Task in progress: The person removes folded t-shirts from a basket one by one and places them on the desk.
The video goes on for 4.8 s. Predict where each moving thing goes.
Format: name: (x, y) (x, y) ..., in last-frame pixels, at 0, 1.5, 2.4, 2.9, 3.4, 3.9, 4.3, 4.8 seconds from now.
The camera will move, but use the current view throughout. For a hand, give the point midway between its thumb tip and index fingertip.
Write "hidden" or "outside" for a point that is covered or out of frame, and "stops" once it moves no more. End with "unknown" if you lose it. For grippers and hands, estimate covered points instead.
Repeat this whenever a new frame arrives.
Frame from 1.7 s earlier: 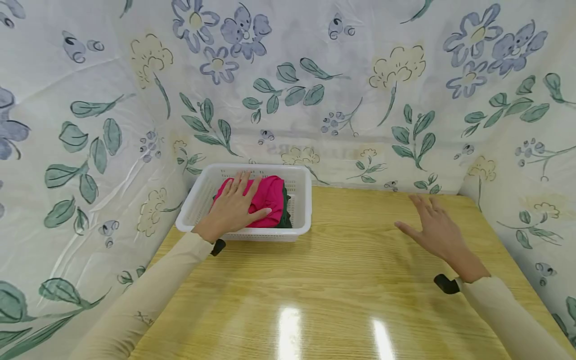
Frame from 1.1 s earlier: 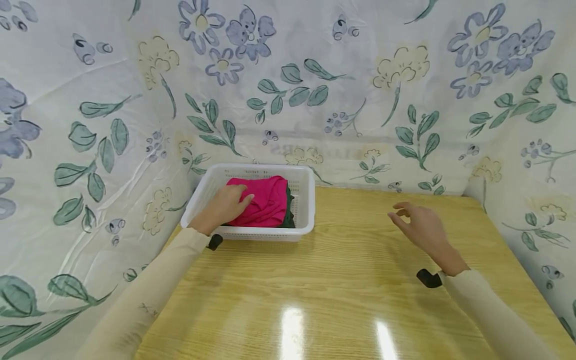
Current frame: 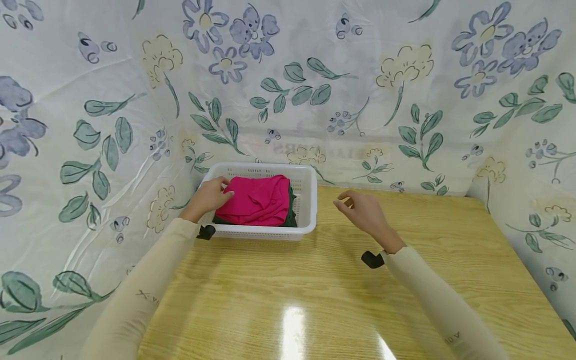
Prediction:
pink folded t-shirt: (255, 201) (251, 202) (252, 201) (252, 200) (255, 193) (263, 192) (271, 190) (283, 188)
left hand: (218, 188) (216, 196) (226, 193) (224, 191) (226, 186) (234, 185) (240, 184) (251, 181)
right hand: (320, 201) (265, 201) (255, 196) (258, 196) (262, 191) (270, 188) (277, 187) (289, 185)

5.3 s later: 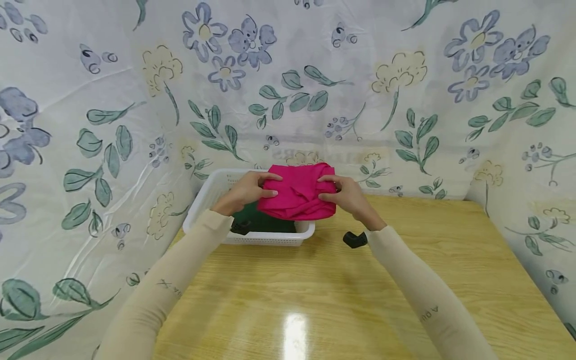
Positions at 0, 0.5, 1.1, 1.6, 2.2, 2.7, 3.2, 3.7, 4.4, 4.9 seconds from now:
pink folded t-shirt: (298, 191) (313, 190) (332, 191) (348, 195) (353, 205) (354, 211) (354, 214) stops
left hand: (266, 186) (280, 185) (300, 186) (315, 190) (322, 198) (324, 204) (318, 212) (324, 212) (320, 191) (302, 188)
right hand: (303, 188) (317, 188) (336, 189) (349, 193) (352, 201) (350, 206) (351, 208) (357, 209) (353, 196) (332, 192)

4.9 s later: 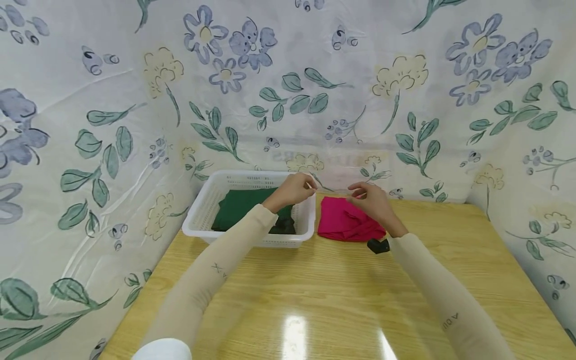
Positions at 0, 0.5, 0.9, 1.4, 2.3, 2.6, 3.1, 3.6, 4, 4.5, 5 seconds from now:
left hand: (302, 190) (279, 189) (257, 189) (233, 191) (221, 201) (222, 199) (223, 200) (223, 199) stops
right hand: (332, 194) (310, 193) (292, 196) (269, 203) (259, 212) (258, 210) (257, 212) (258, 212) (258, 212) (258, 207) (261, 201)

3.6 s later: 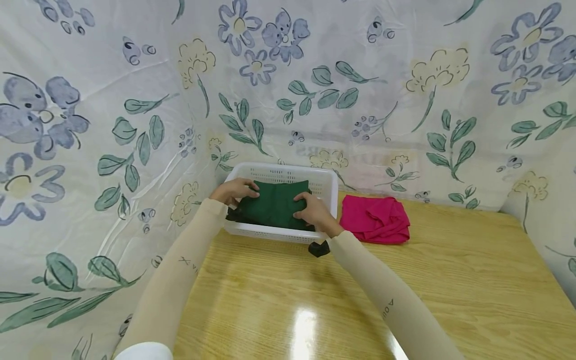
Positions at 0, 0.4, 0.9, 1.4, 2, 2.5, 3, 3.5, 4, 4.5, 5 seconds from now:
green folded t-shirt: (275, 203) (276, 202) (276, 201) (277, 196) (283, 192) (295, 190) (312, 187) (323, 185) (341, 185) (363, 189) (388, 195)
left hand: (245, 192) (247, 189) (248, 191) (245, 189) (252, 183) (262, 181) (275, 180) (286, 179) (302, 179) (324, 183) (348, 187)
right hand: (280, 207) (280, 207) (280, 202) (284, 196) (294, 191) (305, 189) (321, 187) (333, 186) (351, 187) (374, 191) (398, 197)

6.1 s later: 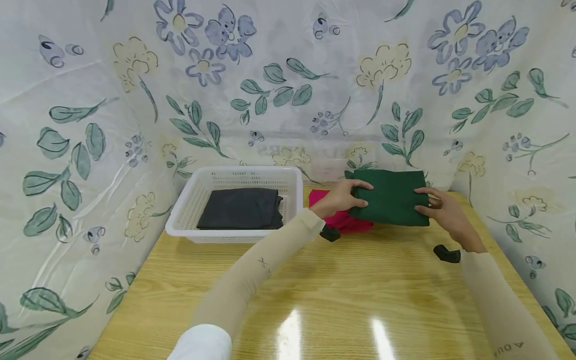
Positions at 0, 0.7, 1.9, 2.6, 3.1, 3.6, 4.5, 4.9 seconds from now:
green folded t-shirt: (388, 197) (407, 203) (409, 215) stops
left hand: (354, 196) (374, 202) (368, 212) (355, 195) (332, 190) (313, 189) (272, 186) (252, 185)
right hand: (398, 198) (415, 204) (419, 214) (412, 200) (380, 191) (348, 193) (302, 195) (284, 195)

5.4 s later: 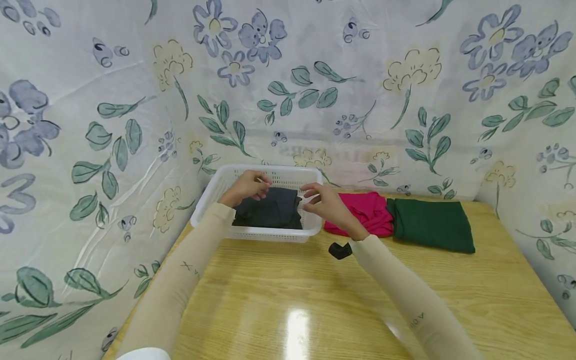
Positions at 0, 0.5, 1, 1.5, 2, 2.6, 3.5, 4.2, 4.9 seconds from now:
dark gray folded t-shirt: (265, 209) (265, 209) (265, 209) (261, 207) (262, 208) (260, 210) (260, 202) (271, 193) (289, 189)
left hand: (256, 184) (242, 185) (233, 190) (233, 192) (233, 200) (235, 205) (230, 191) (237, 181) (251, 178)
right hand: (286, 198) (272, 203) (267, 206) (269, 209) (269, 211) (265, 211) (264, 201) (276, 190) (298, 188)

